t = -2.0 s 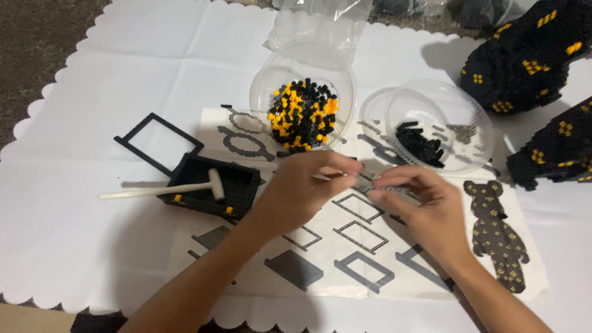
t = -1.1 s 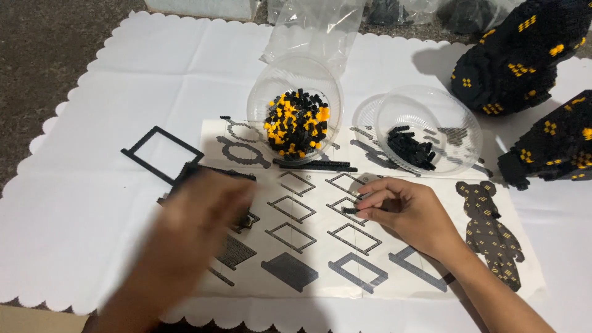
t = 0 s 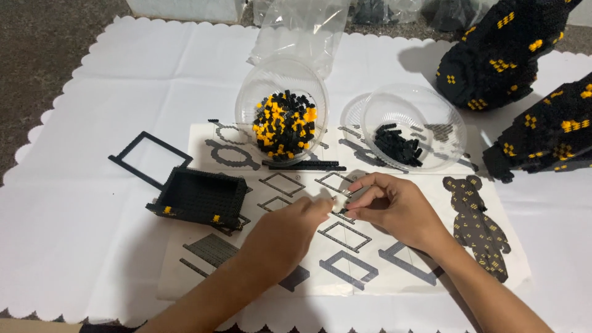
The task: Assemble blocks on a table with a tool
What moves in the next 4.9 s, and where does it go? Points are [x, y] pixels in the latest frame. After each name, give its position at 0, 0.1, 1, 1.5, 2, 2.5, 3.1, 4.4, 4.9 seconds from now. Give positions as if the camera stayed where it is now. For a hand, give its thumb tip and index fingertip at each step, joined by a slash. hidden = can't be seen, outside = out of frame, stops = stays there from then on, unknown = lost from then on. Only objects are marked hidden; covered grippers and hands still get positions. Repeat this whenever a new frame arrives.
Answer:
small white plastic hammer: [335, 204] [343, 195] [348, 184] [343, 199] [357, 195] [343, 200] [346, 201] [352, 201] [357, 198]
left hand: [303, 223]/[329, 202] [325, 211]/[340, 196] [336, 198]/[345, 189] [330, 209]/[341, 203] [347, 207]/[352, 205] [315, 214]/[335, 204] [335, 213]/[342, 206] [335, 208]/[344, 204] [327, 208]/[355, 197]

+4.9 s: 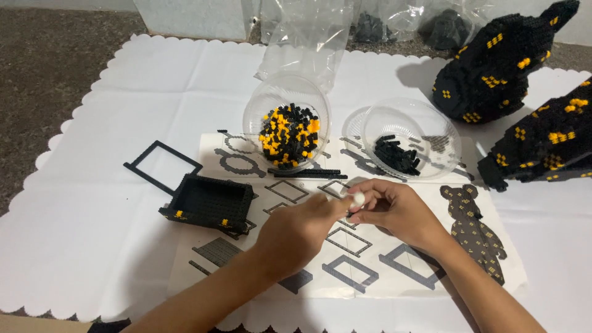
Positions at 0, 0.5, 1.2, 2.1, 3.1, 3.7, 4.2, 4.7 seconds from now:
small white plastic hammer: [353, 200] [348, 210] [237, 221] [237, 216] stops
short black brick strip: [352, 214] [350, 212] [348, 210] [357, 202] [360, 191] stops
left hand: [326, 211]/[351, 199] [336, 213]/[337, 211] [287, 194]/[288, 180] [347, 209]/[346, 189] [335, 187]/[337, 176] [281, 156]/[279, 136] [289, 156]/[298, 138] [290, 154]/[302, 129]
right hand: [350, 220]/[346, 196] [351, 220]/[346, 194] [350, 219]/[344, 192] [358, 207]/[353, 187] [361, 198]/[359, 181] [363, 195]/[362, 180] [364, 196]/[359, 185] [363, 197]/[360, 186]

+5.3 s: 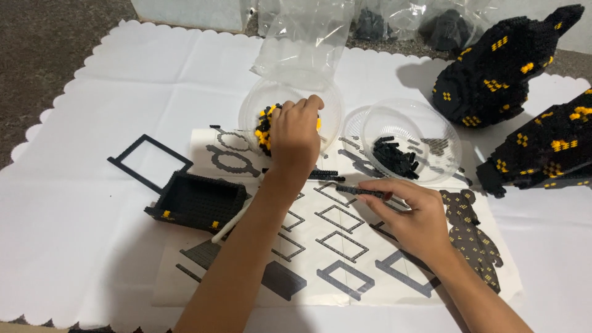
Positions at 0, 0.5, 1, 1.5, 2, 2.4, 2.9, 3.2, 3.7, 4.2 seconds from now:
left hand: [309, 110]/[318, 108] [318, 130]/[330, 121] [318, 133]/[326, 137] [316, 127]/[322, 122] [339, 161]/[353, 149] [331, 178]/[338, 167] [329, 176]/[338, 168] [336, 179]/[340, 171] [337, 184]/[341, 175] [337, 185]/[341, 175]

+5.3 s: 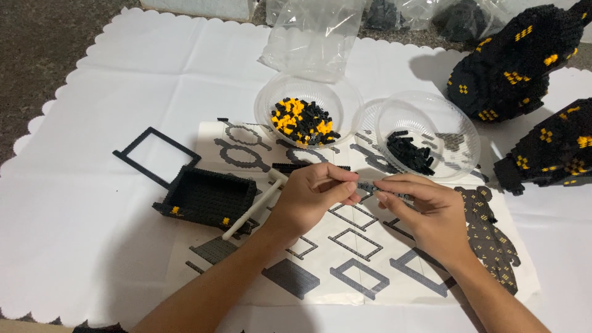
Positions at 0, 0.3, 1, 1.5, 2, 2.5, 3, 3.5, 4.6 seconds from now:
small white plastic hammer: [257, 204] [257, 204] [257, 204] [301, 196] [354, 185] [350, 203] [355, 191] [346, 201] [347, 191]
short black brick strip: [376, 190] [376, 188] [365, 198] [357, 208] [355, 209] [359, 211] [355, 209] [357, 209] [352, 209]
tiny black brick: [359, 185] [361, 185] [341, 194] [340, 203] [340, 208] [340, 209] [341, 209] hidden [337, 209]
left hand: [354, 187]/[355, 180] [356, 186]/[361, 179] [337, 185]/[333, 168] [273, 204]/[273, 176] [348, 188]/[352, 192] [348, 201]/[342, 205] [348, 195]/[344, 202] [340, 209]/[339, 209] [341, 194]/[339, 204]
right hand: [381, 196]/[375, 183] [378, 198]/[373, 186] [371, 206]/[360, 195] [368, 217]/[356, 202] [369, 214]/[359, 201] [370, 216]/[359, 199] [367, 215]/[358, 197] stops

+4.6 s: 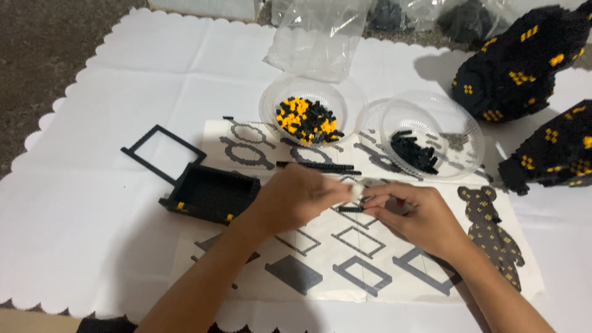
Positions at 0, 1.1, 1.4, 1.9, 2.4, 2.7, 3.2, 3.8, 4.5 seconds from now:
small white plastic hammer: [352, 191] [353, 200] [359, 195] [348, 195] [315, 176] [248, 163] [244, 160] [240, 156] [240, 156]
left hand: [346, 195]/[344, 204] [348, 206]/[349, 205] [359, 200]/[358, 202] [345, 200]/[340, 207] [320, 176]/[324, 169] [273, 160]/[276, 157] [252, 158]/[255, 159] [309, 108]/[308, 117] [347, 188]/[350, 182]

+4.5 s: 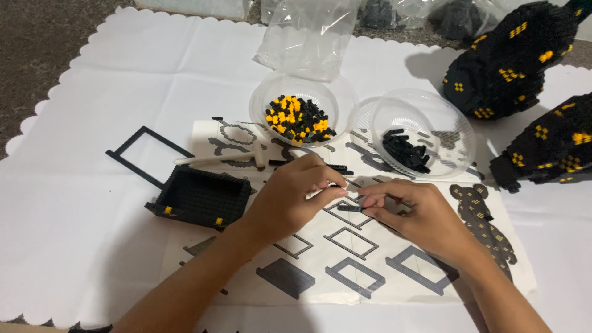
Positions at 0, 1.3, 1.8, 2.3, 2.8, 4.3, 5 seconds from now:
short black brick strip: [356, 208] [359, 208] [363, 208] [364, 205] [366, 198] [375, 193] [385, 183]
tiny black brick: [340, 207] [343, 207] [343, 205] [344, 205] [343, 194] [355, 188] [366, 175]
small thin black brick: [336, 186] [329, 198] [329, 197] [328, 196] [330, 191] [303, 147] [319, 160]
left hand: [340, 188]/[342, 181] [328, 197]/[331, 192] [329, 196]/[331, 191] [329, 193]/[331, 189] [333, 197]/[335, 186] [300, 150]/[304, 140] [318, 166]/[325, 156]
right hand: [372, 216]/[358, 198] [366, 213]/[359, 200] [367, 216]/[359, 203] [362, 209]/[353, 196] [369, 206]/[360, 189] [374, 197]/[368, 187] [383, 186]/[382, 170]

